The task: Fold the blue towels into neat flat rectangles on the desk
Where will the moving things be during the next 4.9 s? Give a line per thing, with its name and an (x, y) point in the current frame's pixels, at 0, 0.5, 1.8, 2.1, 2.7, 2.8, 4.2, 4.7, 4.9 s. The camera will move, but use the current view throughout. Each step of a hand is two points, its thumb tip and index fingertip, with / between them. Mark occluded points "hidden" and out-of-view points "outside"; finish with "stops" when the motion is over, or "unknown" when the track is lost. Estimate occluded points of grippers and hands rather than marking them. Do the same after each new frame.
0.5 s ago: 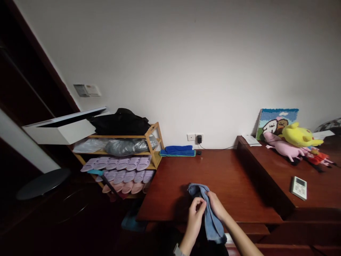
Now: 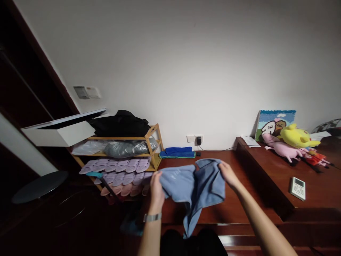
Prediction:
light grey-blue towel: (194, 188) (197, 187) (205, 203) (207, 203) (202, 201) (203, 203) (203, 198) stops
right hand: (218, 165)/(214, 166) (241, 192)/(241, 192) (231, 191)/(231, 183) (231, 192)/(232, 184) (232, 192)/(232, 184) (231, 192)/(232, 184) (230, 181)/(233, 175) (230, 180)/(236, 175) (228, 179)/(232, 173)

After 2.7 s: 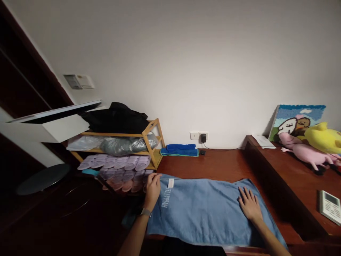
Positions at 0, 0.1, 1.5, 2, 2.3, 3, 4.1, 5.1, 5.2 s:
left hand: (159, 178)/(162, 175) (163, 182)/(165, 178) (173, 183)/(173, 175) (171, 182)/(171, 175) (170, 182)/(169, 175) (169, 182)/(169, 175) (167, 182)/(168, 175) (166, 202)/(167, 192) (166, 202)/(167, 192)
right hand: (240, 198)/(240, 188) (239, 198)/(240, 188) (238, 184)/(241, 178) (238, 184)/(245, 178) (236, 183)/(241, 176) (234, 183)/(235, 176) (210, 185)/(211, 177) (185, 205)/(186, 194) (188, 206)/(189, 195)

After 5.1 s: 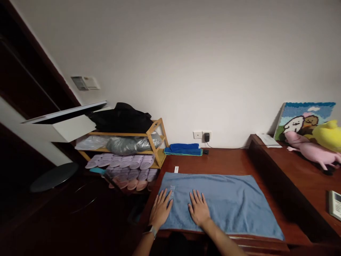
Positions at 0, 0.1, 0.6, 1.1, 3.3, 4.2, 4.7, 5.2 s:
light grey-blue towel: (212, 202) (213, 202) (210, 201) (210, 201) (206, 199) (178, 202) (178, 201) (177, 206)
left hand: (171, 200)/(172, 190) (171, 200)/(172, 190) (171, 199)/(172, 189) (167, 207)/(170, 196) (264, 230)/(268, 214) (151, 222)/(152, 223) unknown
right hand: (189, 203)/(190, 192) (193, 204)/(194, 193) (259, 206)/(259, 196) (226, 206)/(226, 195) (247, 165)/(246, 168) (169, 175)/(166, 175) (168, 177)/(164, 176) (167, 183)/(166, 184)

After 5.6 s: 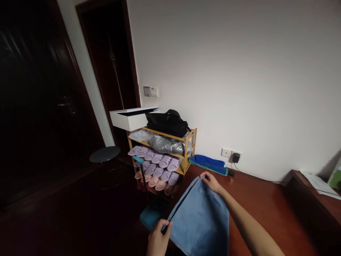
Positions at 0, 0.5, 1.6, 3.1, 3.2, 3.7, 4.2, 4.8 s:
light grey-blue towel: (201, 220) (221, 224) outside (279, 244) (262, 228) (231, 218) (230, 216) (230, 219)
left hand: (172, 221)/(170, 227) (190, 210)/(185, 212) (232, 204)/(224, 200) (226, 197)/(218, 197) (218, 201)/(211, 203) (197, 223)/(198, 227) (239, 227)/(241, 219) (207, 218)/(205, 205)
right hand: (201, 177)/(201, 177) (262, 193)/(260, 193) outside (282, 175)/(276, 172) (258, 178)/(253, 173) (247, 245)/(246, 231) (250, 248)/(252, 234) (250, 244)/(252, 234)

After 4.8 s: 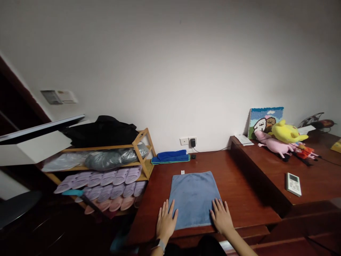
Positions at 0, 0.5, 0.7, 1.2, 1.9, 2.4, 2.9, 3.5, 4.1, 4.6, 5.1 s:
left hand: (176, 210)/(172, 200) (185, 204)/(184, 194) (209, 201)/(209, 191) (179, 197)/(176, 189) (181, 193)/(180, 187) (189, 182)/(188, 176) (177, 183)/(176, 176) (199, 181)/(198, 176) (181, 181)/(178, 176) (180, 181)/(178, 174) (200, 185)/(198, 178)
right hand: (210, 208)/(211, 199) (209, 200)/(211, 191) (210, 202)/(211, 192) (209, 201)/(211, 191) (206, 183)/(208, 176) stops

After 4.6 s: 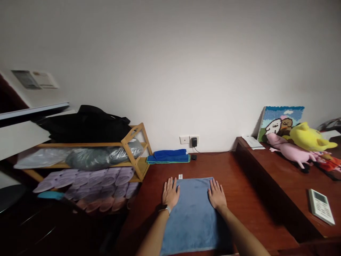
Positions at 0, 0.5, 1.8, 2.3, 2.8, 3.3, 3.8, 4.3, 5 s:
left hand: (177, 187)/(175, 179) (200, 194)/(198, 185) (204, 204)/(202, 193) (176, 209)/(172, 198) (176, 208)/(173, 197) (206, 219)/(202, 205) (178, 223)/(173, 209) (187, 221)/(184, 207) (177, 237)/(172, 219)

